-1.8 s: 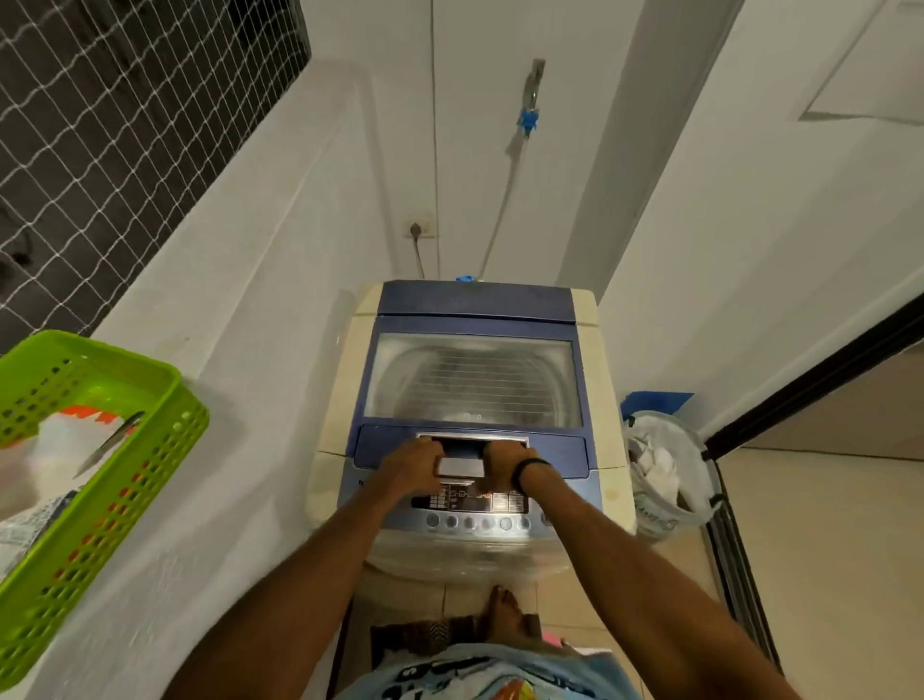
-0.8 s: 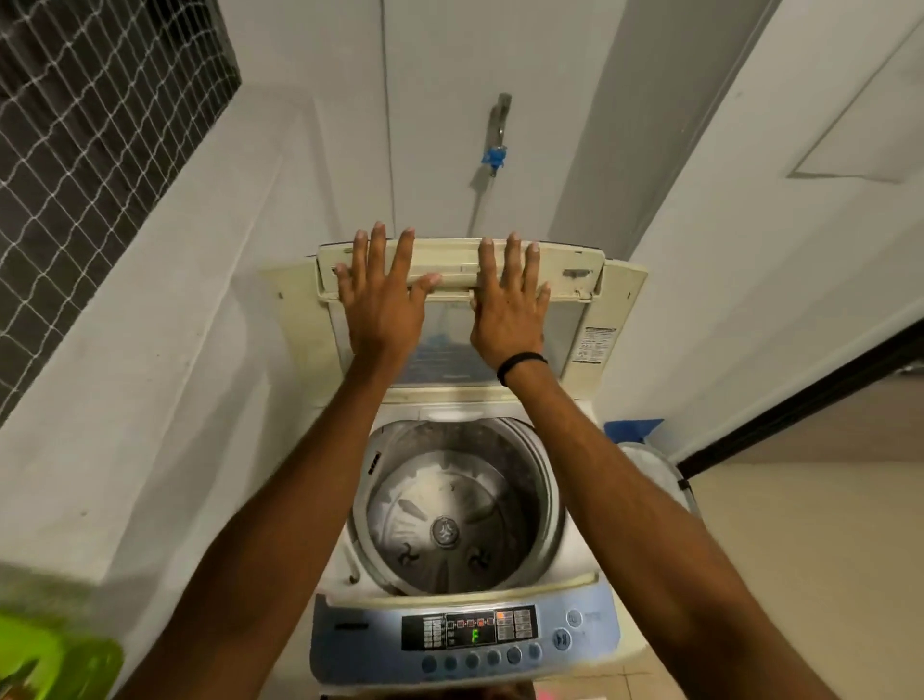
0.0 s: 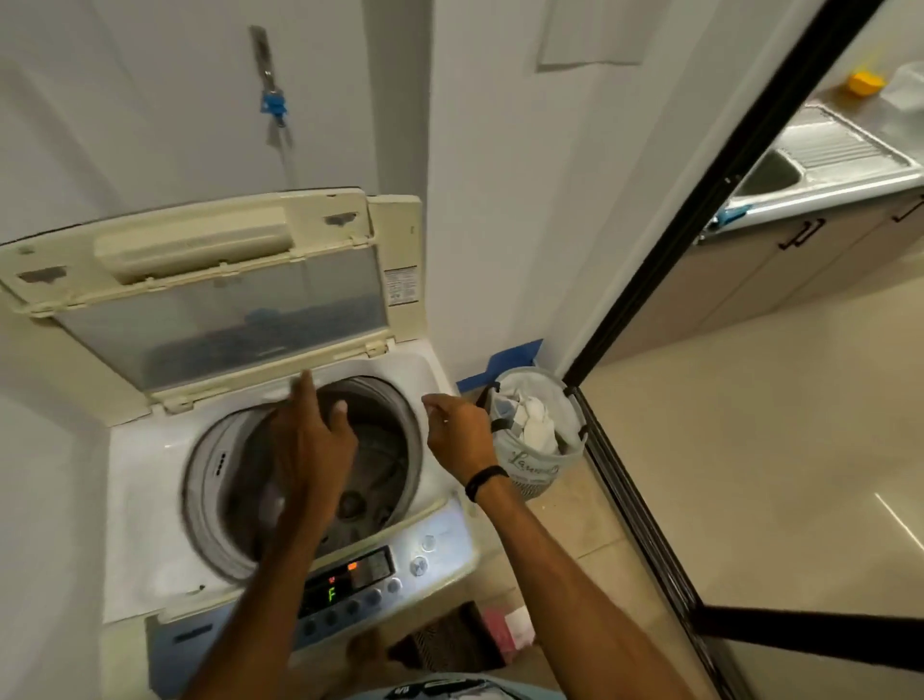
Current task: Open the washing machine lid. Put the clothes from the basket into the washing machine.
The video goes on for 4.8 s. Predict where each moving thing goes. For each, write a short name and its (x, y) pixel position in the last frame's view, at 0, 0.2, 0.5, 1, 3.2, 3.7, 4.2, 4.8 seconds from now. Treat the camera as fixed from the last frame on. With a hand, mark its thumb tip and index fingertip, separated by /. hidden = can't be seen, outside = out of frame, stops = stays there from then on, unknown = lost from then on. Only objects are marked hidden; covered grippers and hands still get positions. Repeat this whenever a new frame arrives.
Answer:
gray-blue garment: (502, 408) (502, 408) (502, 408) (502, 408) hidden (448, 369) (352, 409) (320, 414)
left hand: (359, 413)/(325, 380) (490, 488)/(480, 466) (588, 512)/(575, 504) (561, 455)/(560, 461) unknown
right hand: (441, 414)/(433, 407) (539, 445)/(529, 441) (638, 468)/(628, 466) (605, 451)/(601, 455) unknown

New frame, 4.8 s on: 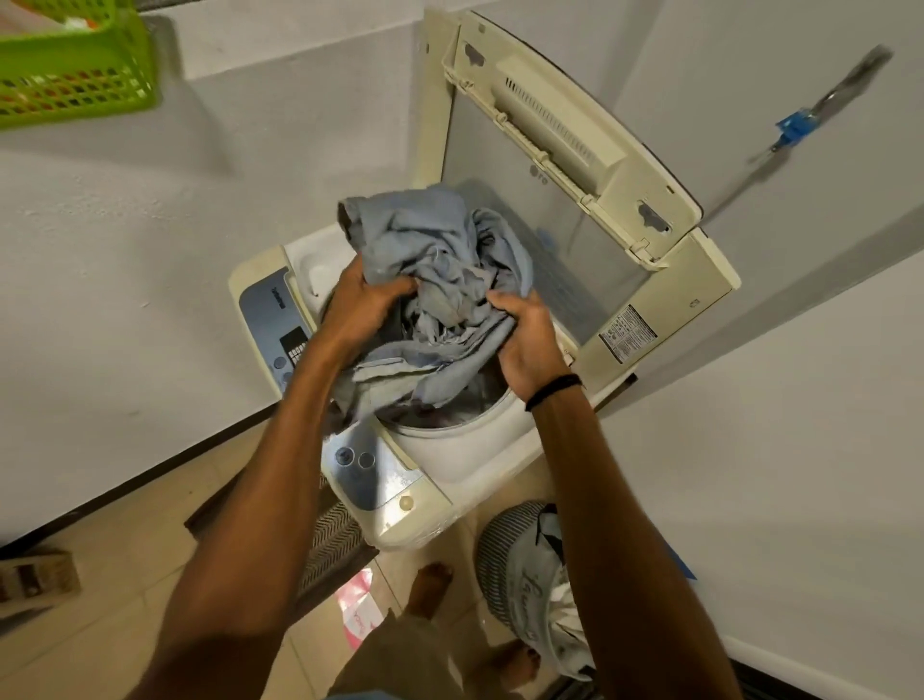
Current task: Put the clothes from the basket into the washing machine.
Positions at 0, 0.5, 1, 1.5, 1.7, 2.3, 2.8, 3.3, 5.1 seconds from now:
gray fabric laundry basket: (534, 585) (534, 585) (534, 585) (576, 601) (579, 590) (583, 570) (564, 555) (586, 571) (665, 601)
gray-blue garment: (433, 296) (452, 377) stops
off-white cloth: (567, 613) (567, 613) (567, 613) (567, 613) (567, 613) (567, 613) (567, 613) (567, 613) (628, 535)
left hand: (417, 287)/(412, 262) (471, 404)/(470, 391) (583, 605)/(575, 577) (572, 557)/(583, 537) (569, 542)/(578, 528) (546, 541)/(549, 513) (566, 560)/(567, 543) (571, 535)/(561, 538) (663, 576)/(636, 513)
right hand: (474, 306)/(484, 289) (527, 440)/(516, 431) (595, 680)/(591, 684) (615, 640)/(621, 638) (627, 641)/(632, 633) (627, 600)/(642, 588) (554, 547)/(575, 534) (621, 615)/(652, 626) (667, 584)/(671, 551)

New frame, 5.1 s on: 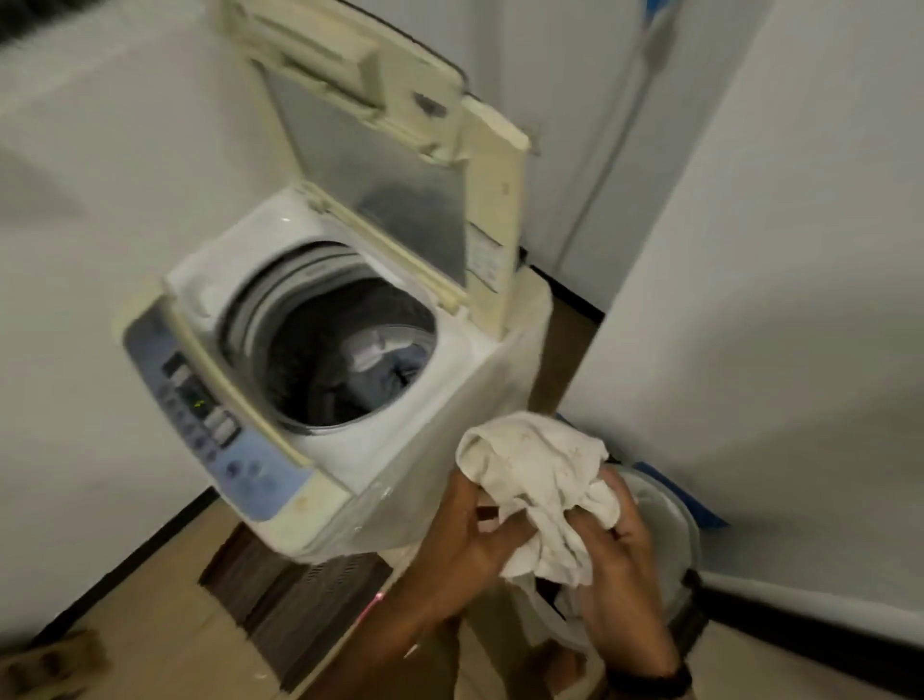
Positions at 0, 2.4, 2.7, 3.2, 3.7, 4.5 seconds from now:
off-white cloth: (537, 483) hidden (371, 404) hidden hidden hidden
white garment: hidden (613, 521) (531, 467) (250, 303) (348, 384) hidden
left hand: (540, 517)/(515, 453) (604, 511)/(600, 506) (502, 485)/(481, 437) (244, 340)/(234, 311) (507, 544)/(507, 527) (570, 541)/(568, 539)
right hand: (545, 527)/(551, 486) (658, 564)/(648, 577) (572, 493)/(545, 464) (296, 301)/(319, 293) (536, 518)/(518, 522) (582, 563)/(583, 573)

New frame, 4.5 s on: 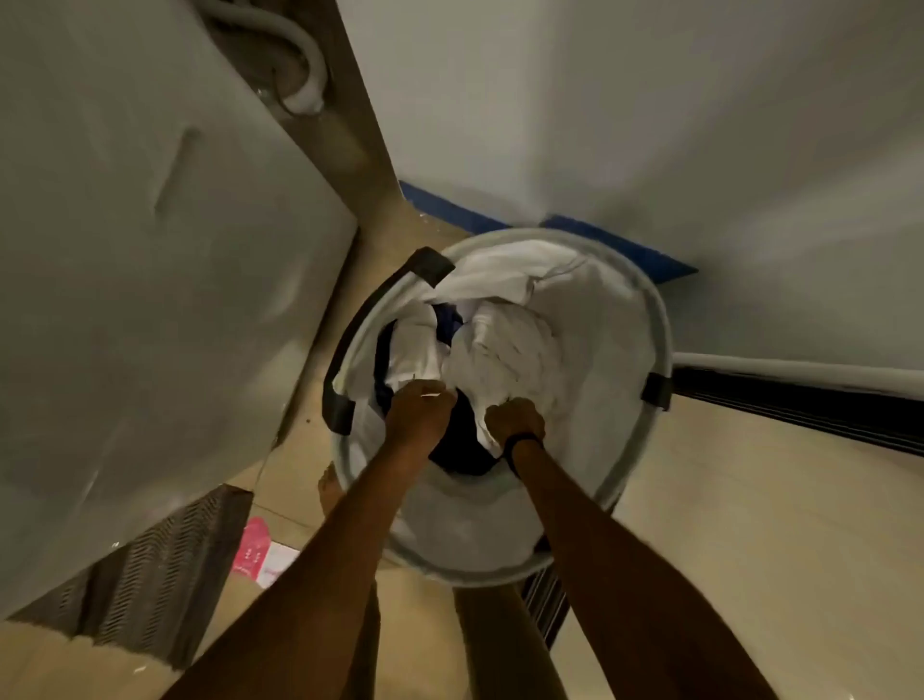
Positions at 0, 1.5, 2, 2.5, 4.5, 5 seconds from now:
white garment: (498, 358) (454, 476) (441, 506) hidden hidden outside
white garment: hidden hidden hidden hidden (462, 391) (340, 366)
left hand: (456, 394)/(452, 391) (433, 458)/(412, 411) unknown
right hand: (491, 407)/(497, 417) (481, 466)/(452, 454) unknown

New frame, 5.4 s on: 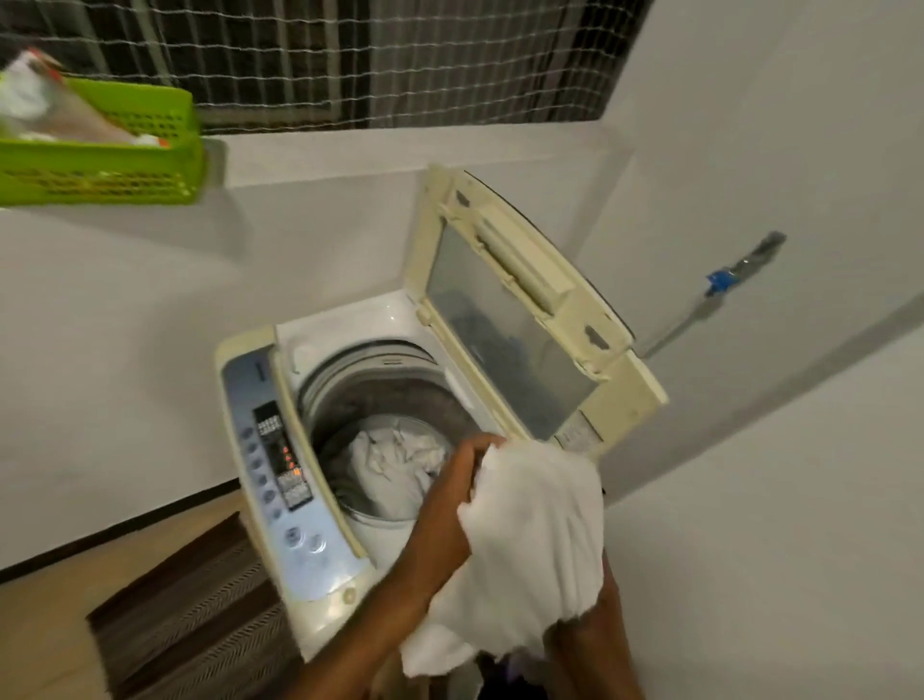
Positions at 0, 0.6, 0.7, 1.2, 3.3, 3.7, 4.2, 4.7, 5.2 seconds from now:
white garment: (438, 583) (390, 481) stops
black garment: outside outside outside outside (447, 368) (455, 293) (453, 319) (382, 436) (382, 436)

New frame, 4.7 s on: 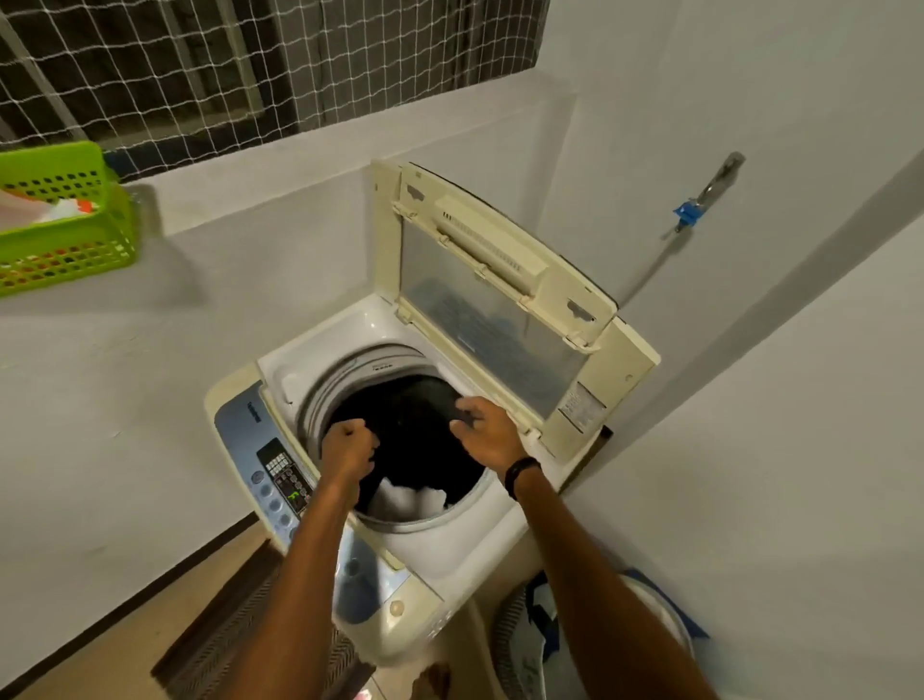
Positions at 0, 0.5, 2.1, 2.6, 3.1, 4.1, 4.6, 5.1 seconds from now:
bundle of blue and white clothes: hidden (602, 613) (628, 648) (684, 652) (539, 509) (412, 393) (398, 446) (398, 446)
left hand: (368, 440)/(376, 429) (578, 586)/(577, 583) outside/(620, 655) outside/(628, 627) (436, 516)/(440, 477) (370, 378)/(374, 371) (381, 390)/(378, 394) (440, 355)/(440, 372)
right hand: (454, 428)/(458, 416) (589, 652)/(590, 652) (644, 686)/(647, 689) (697, 693)/(724, 678) (354, 539)/(399, 524) (395, 402)/(439, 394) (398, 425)/(398, 420) (464, 375)/(461, 385)

